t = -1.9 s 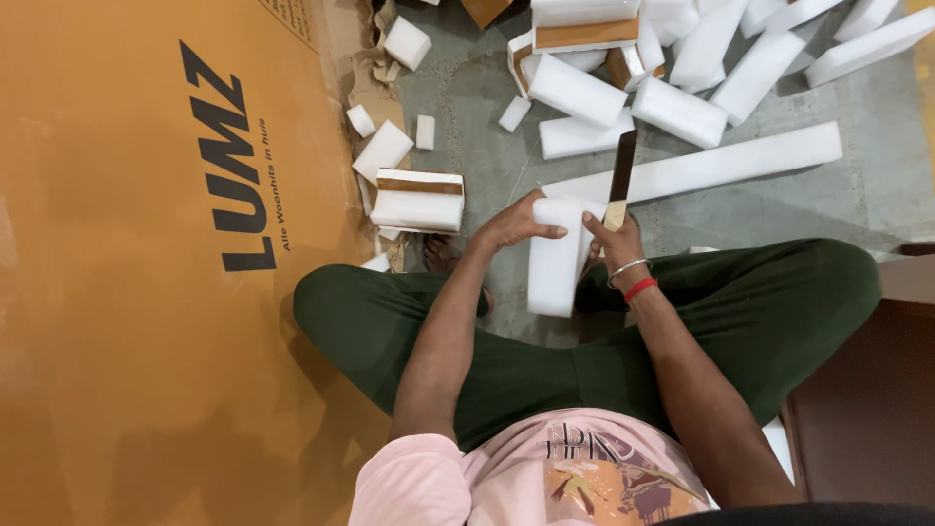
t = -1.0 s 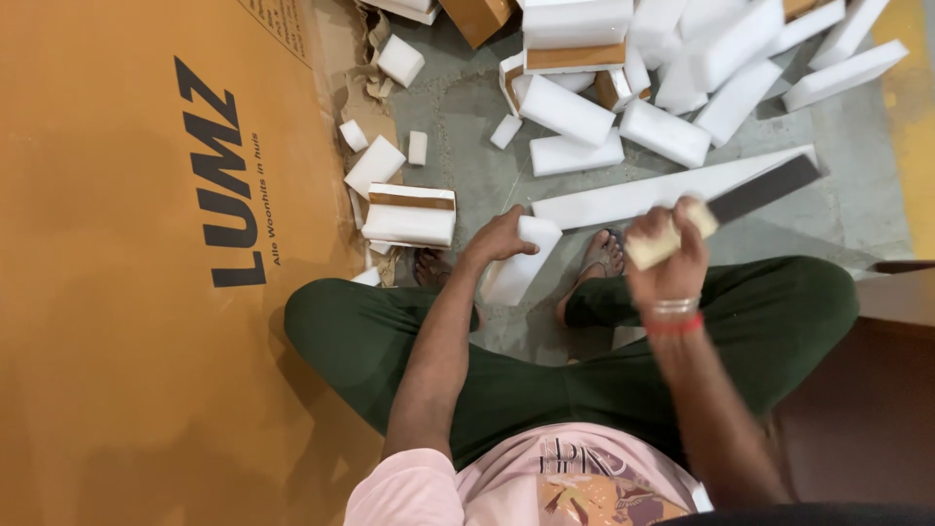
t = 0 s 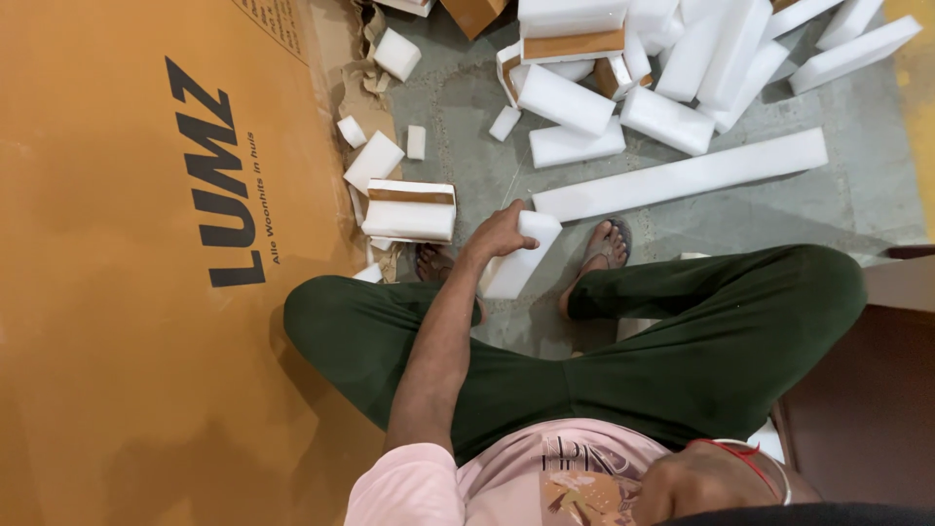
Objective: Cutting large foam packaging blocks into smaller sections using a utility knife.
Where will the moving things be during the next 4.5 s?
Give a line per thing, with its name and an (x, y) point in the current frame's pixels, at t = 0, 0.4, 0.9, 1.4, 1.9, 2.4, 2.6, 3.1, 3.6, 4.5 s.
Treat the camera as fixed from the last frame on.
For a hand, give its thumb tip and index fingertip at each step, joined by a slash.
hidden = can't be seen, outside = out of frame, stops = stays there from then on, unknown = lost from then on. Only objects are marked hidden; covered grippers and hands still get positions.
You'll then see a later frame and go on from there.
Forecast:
knife with pale handle: hidden hidden (565, 226) (605, 190) (614, 181) (646, 162) (641, 182) (631, 188) (625, 186) (643, 195)
short white foam block: (519, 254) (516, 254) (511, 263) (586, 236) (600, 225) (583, 201) (575, 200) (568, 207) (563, 202) (564, 200)
long white foam strip: (679, 175) (679, 175) (679, 175) (679, 175) (685, 185) (656, 181) (632, 205) (635, 207) (629, 206) (629, 202)
left hand: (536, 246)/(523, 213) (533, 246)/(520, 214) (520, 255)/(523, 222) (527, 255)/(524, 200) (528, 249)/(526, 220) (524, 228)/(515, 182) (518, 230)/(512, 176) (539, 216)/(520, 179) (535, 205)/(517, 175) (537, 202)/(521, 175)
right hand: outside (917, 267)/(849, 287) (550, 240)/(562, 215) (600, 225)/(613, 207) (613, 216)/(628, 197) (632, 194)/(641, 184) (626, 196)/(629, 193) (613, 206)/(621, 205) (602, 205)/(613, 204) (607, 202)/(622, 212)

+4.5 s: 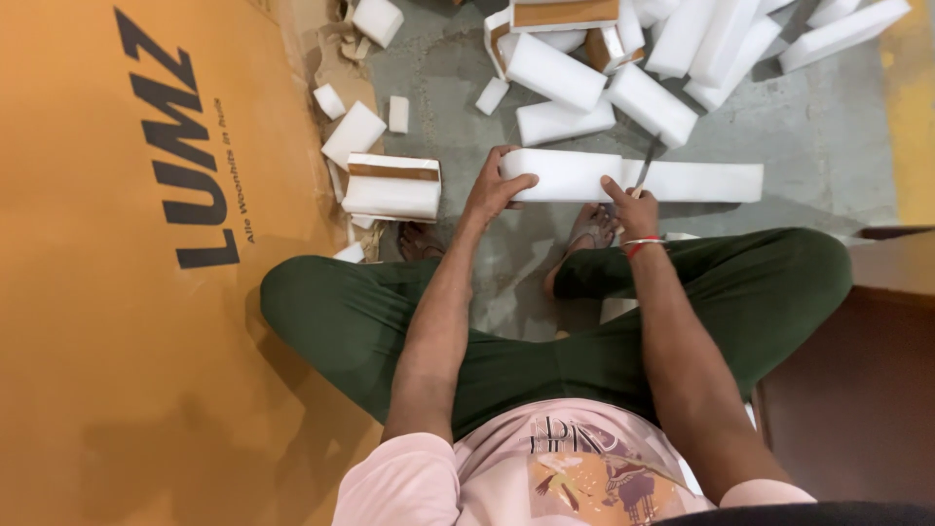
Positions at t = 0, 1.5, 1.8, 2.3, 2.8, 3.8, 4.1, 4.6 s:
knife with pale handle: (644, 172) (667, 163) (654, 151) (650, 170) (647, 171) (551, 198) stops
short white foam block: (562, 177) (568, 209) (560, 219) (569, 221) (571, 225) (494, 217) stops
long white foam strip: (633, 180) (693, 92) (656, 80) (655, 77) (681, 86) (614, 161) (613, 164) (618, 172)
left hand: (535, 178)/(518, 149) (569, 218)/(546, 154) (590, 220)/(576, 139) (592, 222)/(574, 138) (597, 228)/(583, 150) (519, 237)/(513, 181) (516, 237)/(517, 175) (515, 237)/(521, 177)
right hand: (607, 179)/(621, 190) (610, 184)/(645, 157) (592, 190)/(640, 153) (627, 180)/(621, 170) (615, 185)/(614, 169) (559, 236)/(566, 226) (559, 249)/(565, 238) (560, 250)/(568, 243)

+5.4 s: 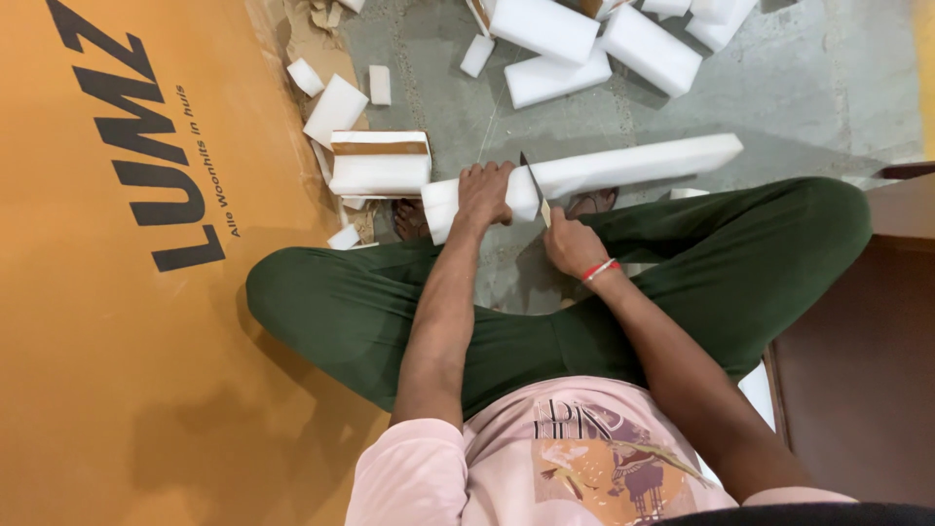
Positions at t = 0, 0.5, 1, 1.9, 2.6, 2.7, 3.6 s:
knife with pale handle: (539, 197) (539, 201) (535, 214) (569, 166) (592, 156) (585, 163) (590, 127)
short white foam block: (482, 209) (487, 212) (481, 214) (480, 185) (513, 217) (508, 219) (516, 218)
long white foam strip: (590, 171) (600, 177) (619, 174) (631, 141) stops
short white foam piece: hidden hidden (476, 192) (453, 192) (554, 197) (550, 196) hidden
left hand: (504, 224)/(510, 171) (512, 228)/(519, 175) (507, 231)/(512, 177) (500, 170)/(466, 133) (531, 207)/(527, 159) (527, 211)/(521, 161) (533, 210)/(528, 172)
right hand: (550, 230)/(559, 223) (545, 229)/(556, 219) (540, 235)/(550, 226) (563, 205)/(568, 196) (560, 187)/(562, 177) (555, 195)/(558, 190) (570, 184)/(581, 164)

